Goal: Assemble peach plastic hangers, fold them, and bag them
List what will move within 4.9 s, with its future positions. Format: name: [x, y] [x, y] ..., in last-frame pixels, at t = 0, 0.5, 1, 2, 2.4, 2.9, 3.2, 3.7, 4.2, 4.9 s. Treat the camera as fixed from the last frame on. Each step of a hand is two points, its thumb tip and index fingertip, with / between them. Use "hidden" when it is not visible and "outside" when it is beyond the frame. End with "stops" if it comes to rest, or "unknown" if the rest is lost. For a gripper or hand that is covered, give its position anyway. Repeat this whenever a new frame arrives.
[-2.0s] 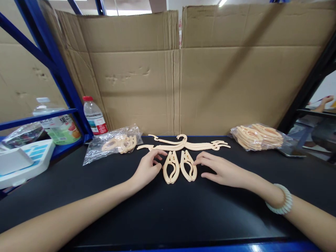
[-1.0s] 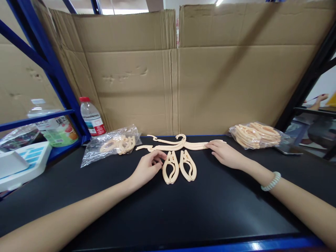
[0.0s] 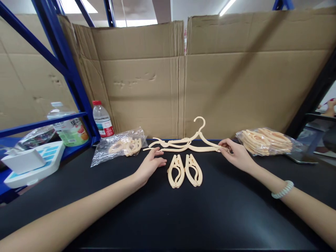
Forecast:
peach folding hanger: [197, 135] [187, 145] [188, 147] [186, 146] [186, 145] [189, 170] [187, 172] [186, 169] [186, 169] [188, 172]
left hand: [164, 160]/[162, 148] [169, 162]/[170, 148] [170, 159]/[171, 154] [172, 159]/[171, 153] [169, 155]/[165, 147] [173, 159]/[168, 147] [178, 163]/[173, 148] [179, 164]/[176, 159] [180, 164]/[178, 159] [183, 167]/[176, 166]
right hand: [220, 148]/[219, 147] [215, 155]/[209, 154] [221, 152]/[214, 152] [214, 150]/[213, 145] [217, 149]/[213, 144] [214, 151]/[217, 151] [202, 171]/[199, 169] [202, 178]/[192, 166] [204, 184]/[191, 167] [203, 186]/[190, 175]

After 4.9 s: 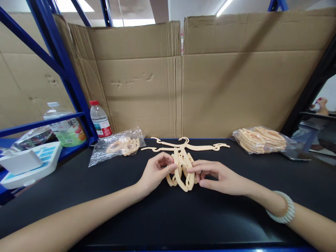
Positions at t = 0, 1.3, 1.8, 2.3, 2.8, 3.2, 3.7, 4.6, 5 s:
peach folding hanger: [184, 170] [203, 169] stops
peach folding hanger: [171, 177] [171, 163] [170, 162] [169, 161] [168, 167] stops
peach folding hanger: [193, 170] [187, 166] [185, 164] stops
left hand: [179, 166]/[173, 165] [185, 199]/[193, 176] [183, 196]/[191, 173] [181, 190]/[190, 175] [155, 167]/[164, 163] [154, 162]/[161, 163] [156, 161]/[163, 162] [156, 160]/[162, 159] [156, 160]/[162, 159]
right hand: [199, 184]/[186, 173] [207, 180]/[201, 168] [204, 178]/[198, 166] [204, 178]/[198, 166] [208, 171]/[201, 162] [209, 167]/[202, 161] [209, 166]/[203, 160] [210, 165]/[203, 161] [212, 162]/[206, 157]

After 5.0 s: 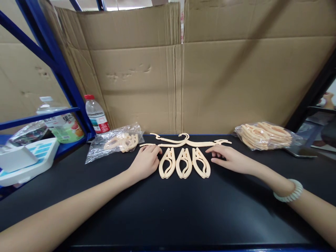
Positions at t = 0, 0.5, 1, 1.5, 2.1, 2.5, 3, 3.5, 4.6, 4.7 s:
peach folding hanger: [186, 142] [186, 142] [188, 143] [196, 129] [183, 141] [184, 140] [182, 137] [185, 146] [183, 172] [183, 167]
left hand: [155, 157]/[160, 156] [155, 157]/[162, 155] [153, 157]/[163, 154] [155, 156]/[161, 152] [165, 155]/[165, 141] [163, 154]/[168, 147] [163, 153]/[168, 146] [164, 148]/[160, 150] [180, 165]/[177, 159] [178, 162]/[175, 158]
right hand: [213, 158]/[206, 154] [213, 152]/[208, 144] [213, 151]/[211, 150] [218, 141]/[220, 142] [210, 151]/[205, 151] [215, 147]/[211, 147] [218, 142]/[210, 136] [214, 143]/[209, 139] [194, 177]/[181, 168] [195, 175]/[183, 167]

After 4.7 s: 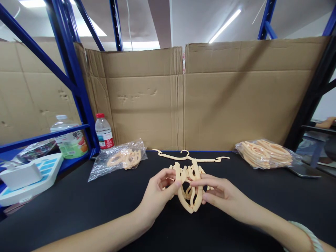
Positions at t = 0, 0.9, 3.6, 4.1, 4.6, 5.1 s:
peach folding hanger: [189, 188] [220, 178] [205, 170] stops
left hand: [183, 182]/[180, 178] [185, 206]/[193, 190] [182, 212]/[189, 185] [181, 210]/[188, 185] [182, 211]/[189, 187] [179, 212]/[193, 193]
right hand: [201, 197]/[189, 187] [219, 188]/[212, 176] unknown

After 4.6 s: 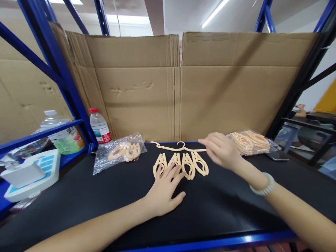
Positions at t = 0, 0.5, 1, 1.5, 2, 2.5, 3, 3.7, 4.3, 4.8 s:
peach folding hanger: [183, 148] [184, 147] [191, 134] [181, 150] [184, 151] [183, 150] [191, 178] [186, 174] [188, 179] [208, 157]
left hand: [181, 193]/[186, 174] [179, 194]/[190, 178] [161, 157]/[157, 152] [171, 164]/[169, 156] [170, 162]/[166, 157] [169, 162]/[165, 157] [178, 168]/[173, 166] [183, 176]/[182, 165] [186, 178]/[183, 175] [180, 177]/[183, 170]
right hand: [206, 149]/[199, 142] [205, 150]/[205, 152] [215, 147]/[212, 145] [210, 160]/[203, 157] [223, 153]/[211, 150] [208, 158]/[205, 147] [205, 162]/[205, 157] [198, 181]/[187, 174] [198, 187]/[192, 183] [209, 157]/[204, 156]

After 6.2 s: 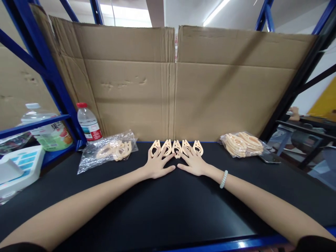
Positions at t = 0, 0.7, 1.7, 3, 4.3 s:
clear plastic bag: [107, 151] [107, 151] [107, 151] [187, 179] [183, 186]
right hand: [177, 166]/[177, 151] [183, 167]/[179, 162] [185, 180]/[177, 173] [191, 168]/[187, 157] [184, 185]/[182, 190]

